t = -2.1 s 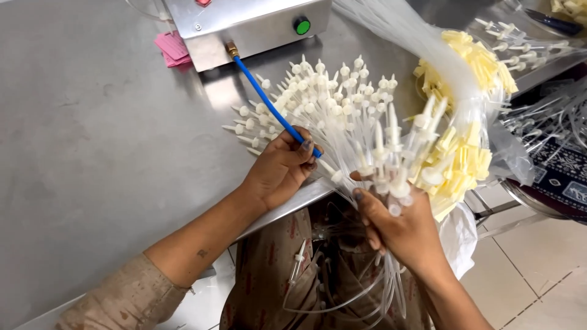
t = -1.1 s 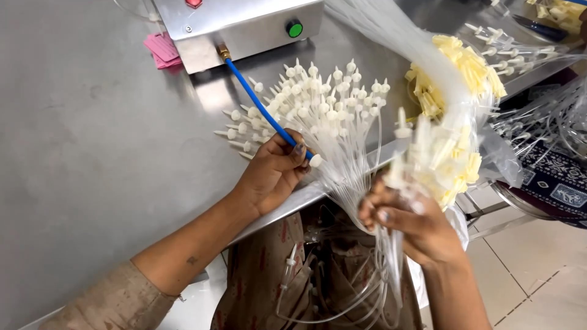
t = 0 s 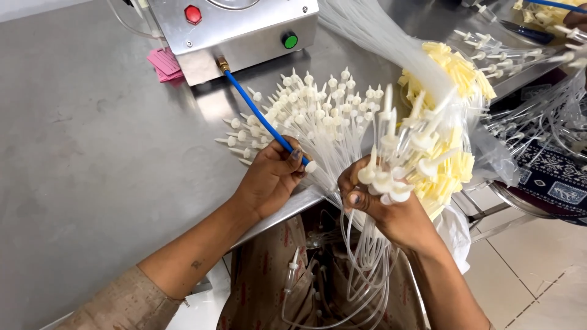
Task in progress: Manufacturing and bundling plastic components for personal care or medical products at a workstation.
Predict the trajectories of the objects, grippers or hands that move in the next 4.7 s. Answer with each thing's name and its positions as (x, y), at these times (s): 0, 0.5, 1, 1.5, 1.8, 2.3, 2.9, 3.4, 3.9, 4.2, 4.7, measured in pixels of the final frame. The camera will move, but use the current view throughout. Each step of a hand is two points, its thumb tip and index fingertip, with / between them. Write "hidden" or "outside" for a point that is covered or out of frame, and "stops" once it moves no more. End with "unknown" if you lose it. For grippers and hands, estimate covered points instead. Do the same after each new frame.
blue air hose: (260, 117) (263, 118) (259, 119) (260, 124) (264, 124) (267, 126) (267, 125) (267, 127) (267, 125) (263, 128) (283, 119)
handful of clear tubes with white spikes: (390, 179) (369, 181) (337, 153) (402, 191) (405, 187) (399, 184) (386, 184) (388, 207) (347, 175) (337, 171) (371, 178)
left hand: (302, 153)/(297, 148) (304, 154)/(300, 148) (303, 157)/(298, 149) (298, 158)/(293, 149) (302, 158)/(298, 150) (302, 159)/(300, 152) (304, 163)/(300, 155) (307, 165)/(302, 156) (304, 162)/(300, 154) (304, 164)/(302, 154) (314, 158)/(312, 153)
right hand: (347, 197)/(354, 186) (342, 201)/(333, 197) (316, 170)/(313, 165) (369, 220)/(365, 201) (359, 215)/(358, 190) (353, 203)/(359, 195) (346, 201)/(351, 198) (353, 227)/(336, 201) (324, 189)/(325, 171) (327, 185)/(330, 162) (361, 177)/(353, 179)

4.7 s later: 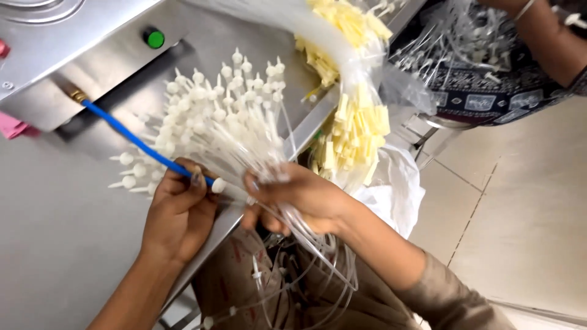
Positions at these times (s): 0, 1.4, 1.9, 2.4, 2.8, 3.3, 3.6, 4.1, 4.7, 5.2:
blue air hose: (142, 146) (137, 153) (106, 172) (103, 169) (99, 170) (95, 174) (92, 171) (92, 172) (99, 172) (88, 174)
handful of clear tubes with white spikes: (266, 176) (291, 173) (296, 198) (253, 184) (252, 186) (281, 185) (275, 182) (274, 182) (275, 198) (254, 187)
left hand: (203, 175)/(197, 170) (202, 176)/(196, 173) (194, 184)/(185, 179) (191, 183)/(184, 178) (188, 183)/(180, 175) (188, 184)/(182, 178) (188, 184)/(180, 177) (189, 185)/(181, 179) stops
right hand: (255, 179)/(249, 184) (265, 201)/(267, 195) (275, 218)/(259, 213) (239, 214)/(234, 197) (242, 205)/(241, 198) (259, 229)/(252, 209) (249, 222)/(253, 205) (247, 221)/(250, 206) (250, 220)/(234, 203) (234, 216)/(236, 204)

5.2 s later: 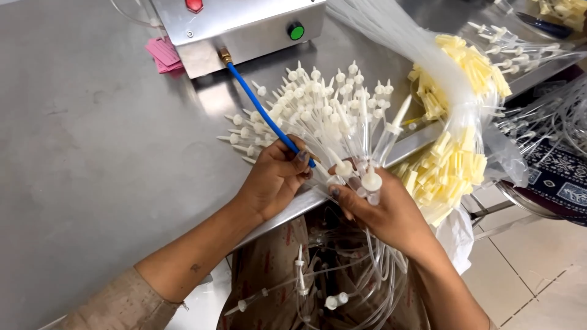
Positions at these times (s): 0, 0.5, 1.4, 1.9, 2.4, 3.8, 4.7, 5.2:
blue air hose: (262, 113) (257, 119) (268, 112) (273, 111) (287, 106) (296, 106) stops
handful of clear tubes with white spikes: (363, 174) (351, 172) (400, 188) (401, 180) (407, 205) (414, 227) (396, 250) (470, 212)
left hand: (307, 155)/(301, 149) (305, 158)/(299, 152) (309, 154)/(304, 146) (310, 153)/(306, 146) (311, 153)/(310, 143) (415, 239)/(411, 209) (399, 251)/(406, 201) (430, 272)/(423, 249)
right hand: (338, 191)/(339, 183) (328, 190)/(330, 178) (369, 217)/(363, 194) (358, 198)/(366, 189) (388, 232)/(386, 206) (427, 221)/(403, 213) (379, 284)/(375, 237) (477, 216)/(461, 183)

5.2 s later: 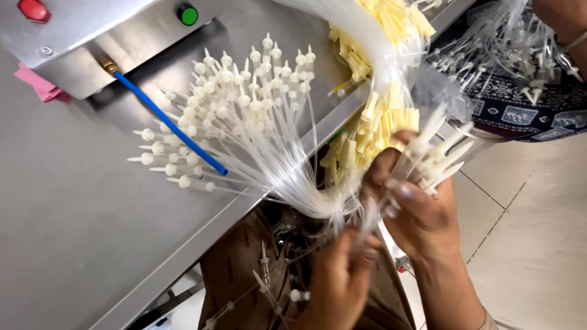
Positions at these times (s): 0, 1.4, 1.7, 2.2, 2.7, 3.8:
blue air hose: (170, 124) (129, 155) (125, 159) (133, 156) (125, 154) (140, 162)
handful of clear tubes with white spikes: (396, 182) (297, 203) (291, 205) (246, 194) (282, 187) (284, 198)
left hand: (376, 249)/(368, 226) (191, 172)/(192, 169) (189, 174)/(191, 169) (201, 177)/(199, 170) (194, 173)/(190, 166) (203, 177)/(202, 170)
right hand: (392, 195)/(378, 157) (265, 221)/(267, 212) (262, 222)/(263, 210) (233, 212)/(237, 184) (261, 201)/(258, 187) (255, 222)/(261, 188)

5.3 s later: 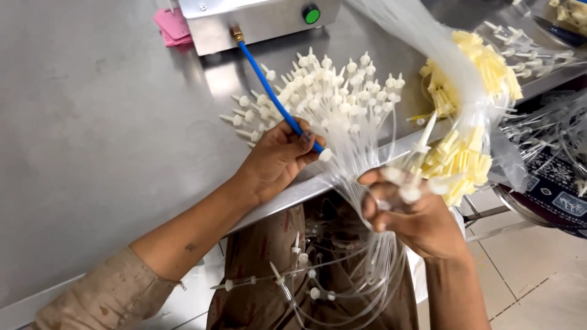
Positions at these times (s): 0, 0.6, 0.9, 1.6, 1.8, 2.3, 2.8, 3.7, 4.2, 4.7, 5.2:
blue air hose: (273, 98) (273, 99) (273, 98) (286, 105) (281, 103) (276, 98) (277, 95) stops
handful of clear tubes with white spikes: (402, 191) (387, 180) (380, 181) (402, 271) (375, 230) (355, 162) (409, 212) (397, 215) (366, 194) (358, 175) (407, 203)
left hand: (309, 137)/(308, 130) (309, 137)/(306, 131) (308, 137)/(306, 132) (320, 148)/(318, 142) (317, 147)/(314, 141) (315, 145)/(313, 140) (313, 139)/(309, 131) stops
right hand: (375, 219)/(367, 185) (351, 194)/(358, 179) (349, 193)/(355, 184) (360, 246)/(362, 242) (347, 232)/(347, 211) (328, 165)/(335, 160) (381, 227)/(382, 207) (364, 226)/(369, 221) (343, 199)/(343, 195) (347, 157)/(340, 157) (383, 227)/(378, 195)

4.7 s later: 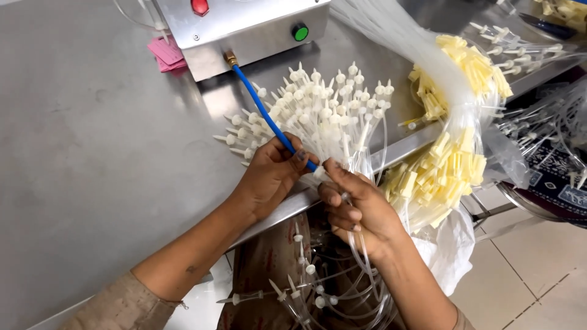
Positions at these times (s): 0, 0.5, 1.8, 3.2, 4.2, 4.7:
handful of clear tubes with white spikes: (349, 188) (397, 212) (338, 177) (362, 198) (321, 187) (345, 209)
right hand: (336, 171)/(329, 171) (376, 237)/(368, 206) (324, 179)/(337, 165) (344, 217)/(345, 208) (313, 188)/(328, 195) (355, 211)/(346, 236)

